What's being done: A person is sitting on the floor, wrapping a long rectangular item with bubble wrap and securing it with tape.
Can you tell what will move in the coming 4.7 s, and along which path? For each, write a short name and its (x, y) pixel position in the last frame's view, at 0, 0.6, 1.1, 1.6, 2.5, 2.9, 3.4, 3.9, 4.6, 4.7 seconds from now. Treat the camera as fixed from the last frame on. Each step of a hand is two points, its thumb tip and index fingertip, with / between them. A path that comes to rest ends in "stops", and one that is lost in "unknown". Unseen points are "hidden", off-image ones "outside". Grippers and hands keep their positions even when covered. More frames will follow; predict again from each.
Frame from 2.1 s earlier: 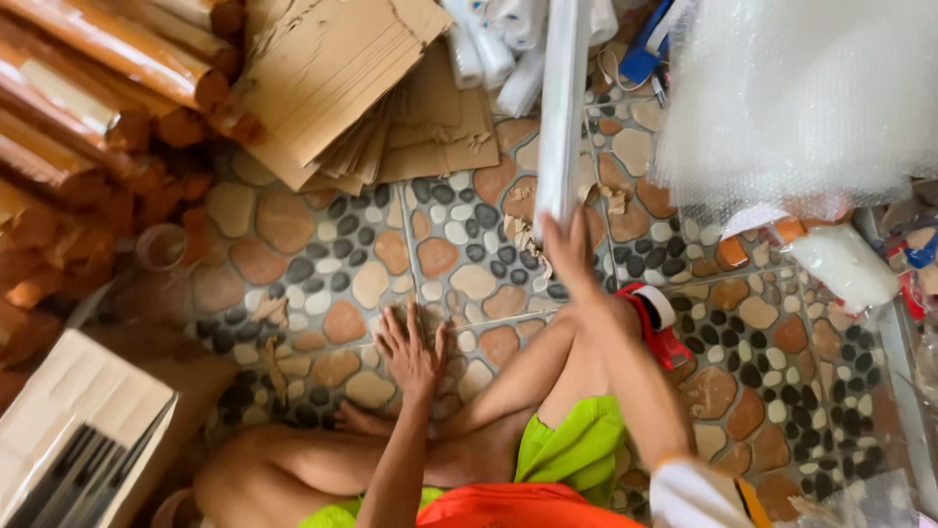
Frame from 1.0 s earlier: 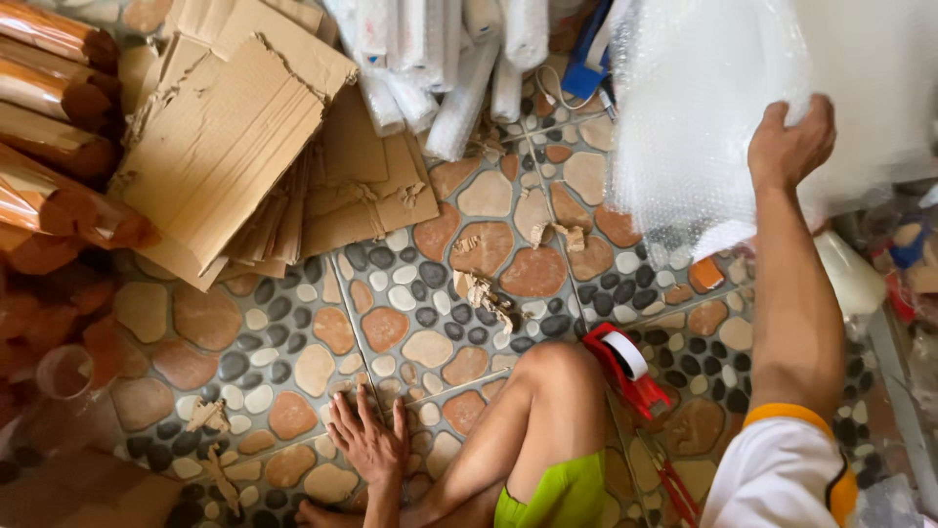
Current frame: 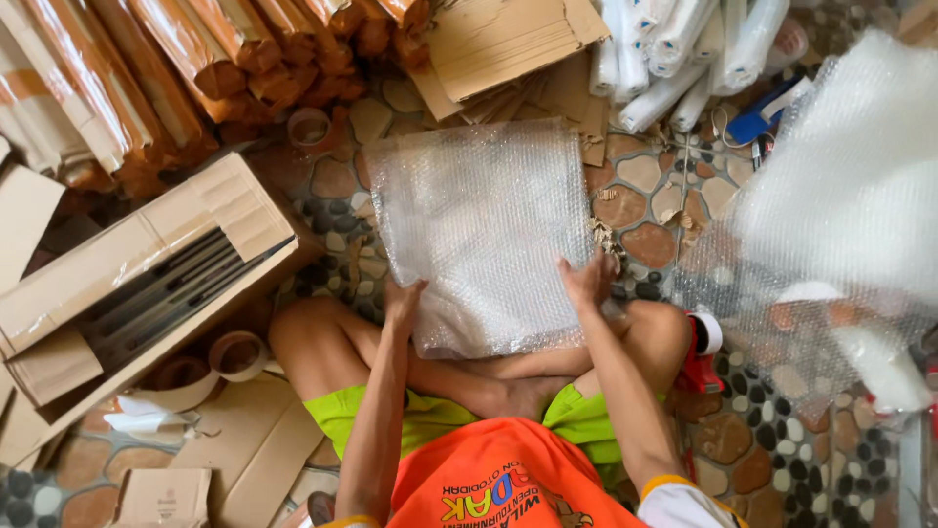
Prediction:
bubble wrap sheet: (484, 235) (527, 189) (487, 193) (491, 205) (491, 205) (491, 205) (491, 205) (491, 205) (491, 205) (492, 197)
long narrow white box: hidden hidden hidden hidden hidden (198, 265) (506, 248) (497, 268) stops
open cardboard carton: (147, 301) (147, 301) (147, 301) (147, 301) (147, 301) (151, 278) (173, 283) stops
left hand: (435, 274)/(402, 260) (433, 147)/(427, 69) (472, 261)/(451, 224) (296, 239)/(299, 229) (226, 304)/(196, 290) (173, 318)/(143, 302) (519, 261)/(535, 242) (491, 283)/(500, 265) (506, 296)/(499, 253) (513, 299)/(492, 263)
right hand: (556, 262)/(600, 245) (551, 285)/(569, 292) (492, 311)/(498, 298) (507, 311)/(510, 291) (514, 303)/(513, 296) (514, 309)/(515, 304) (506, 312)/(508, 303) (512, 307)/(514, 304) (517, 303)/(515, 299) (521, 287)/(520, 286)

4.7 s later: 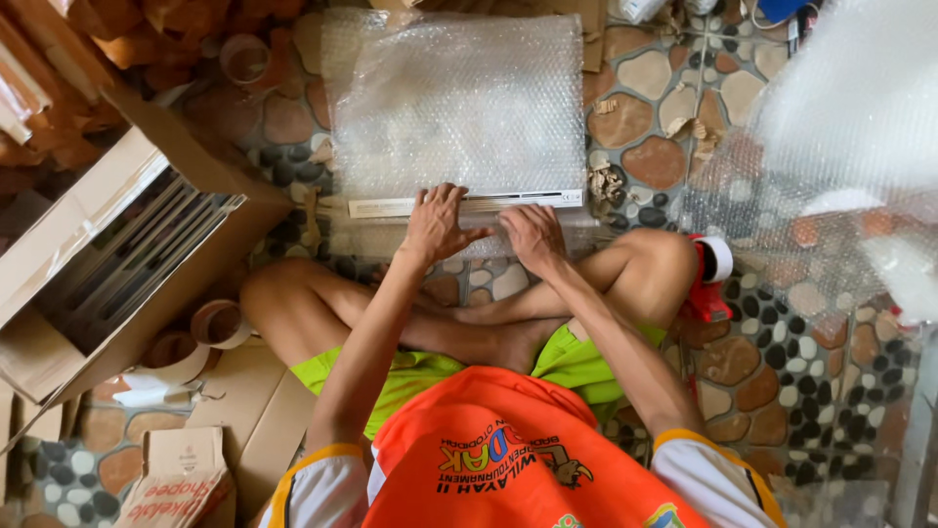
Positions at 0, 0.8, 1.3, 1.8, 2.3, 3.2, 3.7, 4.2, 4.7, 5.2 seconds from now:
bubble wrap sheet: (460, 120) (464, 118) (471, 130) (469, 125) (465, 127) (461, 88) (410, 226) (524, 300) (541, 307) (537, 312)
long narrow white box: (466, 204) (469, 198) (467, 207) (475, 195) (469, 190) (464, 85) (420, 223) (528, 301) (542, 307) (538, 312)
left hand: (492, 239)/(468, 200) (490, 216)/(460, 197) (471, 211)/(445, 196) (429, 145)/(390, 128) (320, 54)/(328, 44) (463, 121)/(461, 75) (428, 225)/(429, 213) (520, 330)/(507, 308) (535, 362)/(524, 319) (532, 361)/(518, 319)
right hand: (498, 225)/(498, 223) (504, 217)/(516, 186) (509, 222)/(525, 192) (470, 229)/(491, 187) (461, 219)/(487, 177) (478, 110)/(493, 64) (558, 282)/(556, 222) (706, 305)/(713, 299) (710, 328)/(725, 329) (711, 333)/(721, 334)

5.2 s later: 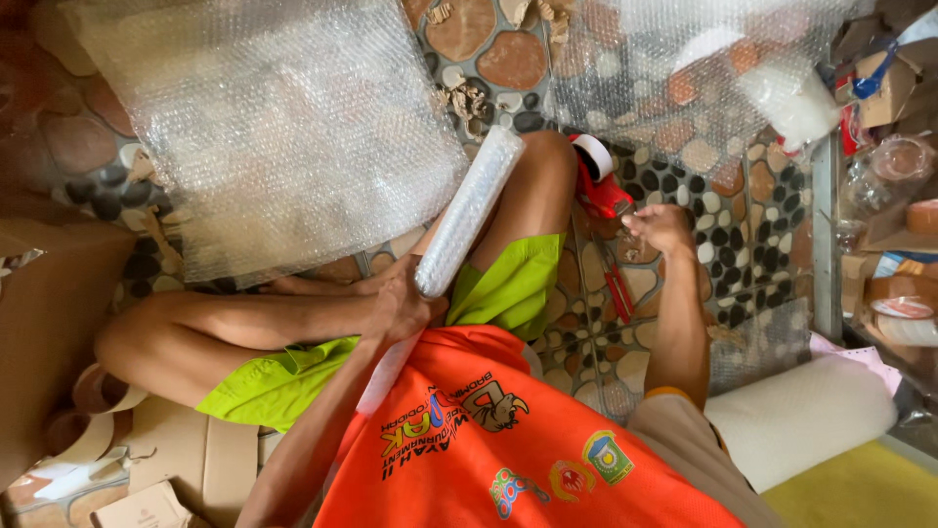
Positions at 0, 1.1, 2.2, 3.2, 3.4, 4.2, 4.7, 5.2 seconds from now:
bubble wrap sheet: (444, 261) (445, 234) (442, 211) (450, 137) outside hidden hidden hidden
long narrow white box: (444, 261) (445, 234) (442, 211) (450, 137) outside hidden hidden hidden
open cardboard carton: (51, 337) (51, 337) (51, 337) (51, 337) (51, 337) (51, 337) (51, 337) outside
left hand: (451, 312)/(429, 274) (414, 323)/(406, 281) (424, 269)/(419, 264) (402, 240)/(424, 227) (377, 219)/(351, 193) outside (70, 329)/outside (31, 343)/(14, 357)
right hand: (619, 223)/(631, 220) (459, 155)/(504, 149) (608, 226)/(621, 228) (416, 263)/(440, 243) (455, 126)/(513, 92) (380, 237)/(361, 201) (376, 236)/(359, 210) (378, 213)/(364, 201)

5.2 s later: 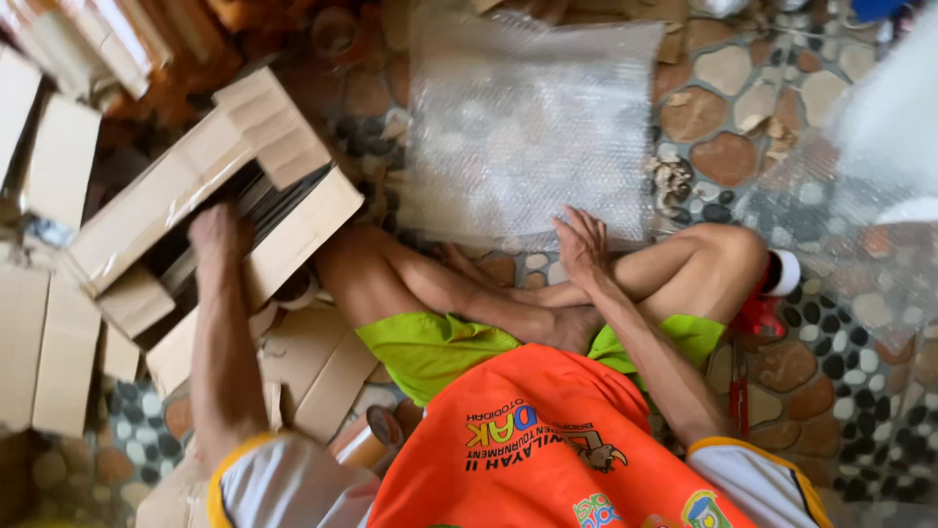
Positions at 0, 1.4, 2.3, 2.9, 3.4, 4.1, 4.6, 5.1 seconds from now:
bubble wrap sheet: (531, 129) (531, 129) (538, 116) (542, 115) (535, 112) (544, 71) (514, 172) (588, 249)
long narrow white box: hidden (537, 192) (538, 192) (535, 194) (533, 182) (542, 81) (510, 175) (582, 249)
left hand: (256, 224)/(239, 228) (539, 209)/(545, 184) (526, 191)/(522, 189) (547, 209)/(520, 192) (547, 177)/(515, 158) (557, 105)/(550, 62) (487, 197)/(497, 169) (589, 311)/(575, 290)
right hand: (556, 234)/(548, 220) (566, 248)/(562, 248) (569, 179)/(569, 181) (577, 219)/(594, 190) (544, 211)/(556, 181) (559, 94)/(558, 63) (595, 214)/(581, 159) (763, 334)/(776, 325)

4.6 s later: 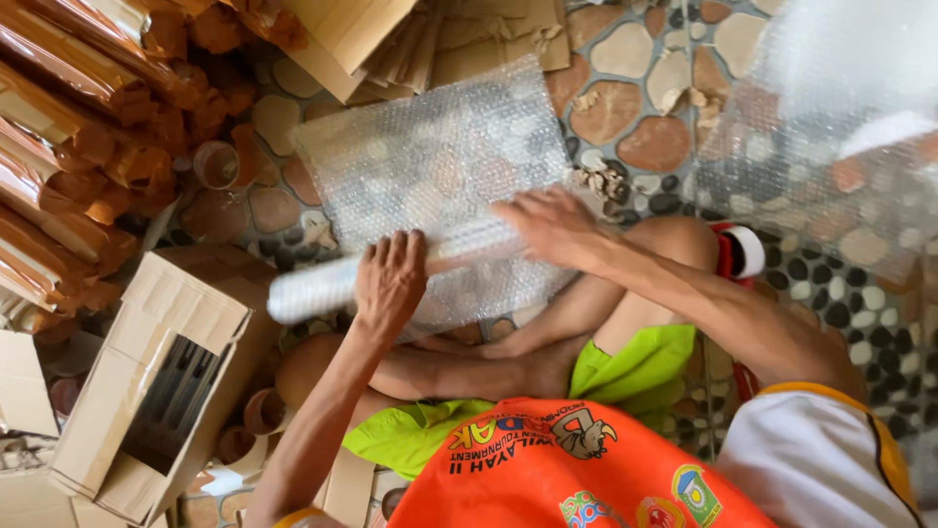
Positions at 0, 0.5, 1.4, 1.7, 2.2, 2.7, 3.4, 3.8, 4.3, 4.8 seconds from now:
bubble wrap sheet: (432, 252) (523, 313) (535, 324) (552, 337) (478, 270) (484, 275) (504, 265) (469, 259) outside hidden
long narrow white box: (432, 252) (522, 311) (535, 322) (551, 336) (478, 272) (484, 278) (504, 267) (469, 258) outside hidden
left hand: (419, 277)/(417, 250) (545, 379)/(532, 345) (549, 372)/(544, 342) (563, 395)/(557, 364) (508, 324)/(512, 278) (513, 321)/(514, 277) (545, 321)/(524, 284) (486, 369)/(540, 297) (144, 387)/(156, 380) (218, 395)/(213, 369)
right hand: (529, 263)/(496, 214) (746, 316)/(758, 301) (692, 313)/(702, 305) (572, 303)/(607, 289) (744, 312)/(747, 303) (749, 331)/(762, 337) (539, 373)/(549, 363) (561, 415)/(539, 368) (655, 118)/(683, 103) (462, 338)/(456, 265)

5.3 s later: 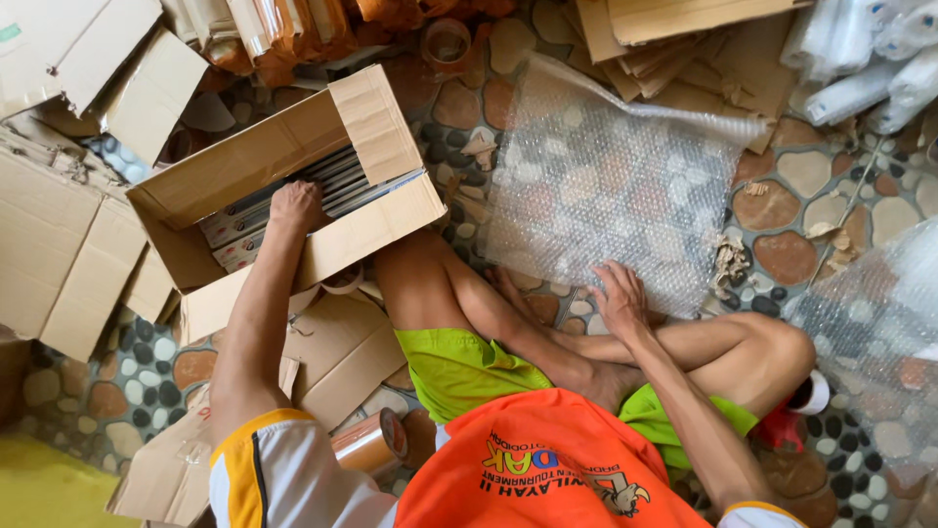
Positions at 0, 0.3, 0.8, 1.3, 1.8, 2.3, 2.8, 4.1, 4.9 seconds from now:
bubble wrap sheet: (608, 191) (608, 191) (608, 191) (608, 191) (608, 191) (608, 191) (608, 191) (608, 191) (641, 178)
long narrow white and blue box: hidden hidden hidden hidden hidden hidden (443, 168) (610, 239) (621, 236)
open cardboard carton: (286, 198) (292, 197) (305, 196) (305, 196) (302, 205) (302, 202) (348, 199) (340, 205) (340, 205)
left hand: (331, 224)/(321, 208) (341, 224)/(322, 208) (351, 227)/(329, 210) (346, 224)/(330, 207) (350, 226)/(334, 212) (358, 225)/(333, 212) (409, 209)/(407, 174) (599, 250)/(616, 231) (598, 229)/(593, 223)
right hand: (587, 291)/(590, 269) (585, 294)/(594, 272) (607, 295)/(597, 271) (611, 287)/(608, 280) (610, 292)/(604, 285) (606, 292)/(603, 285) (603, 293)/(601, 285) (603, 291)/(606, 286) (648, 232)/(650, 231)

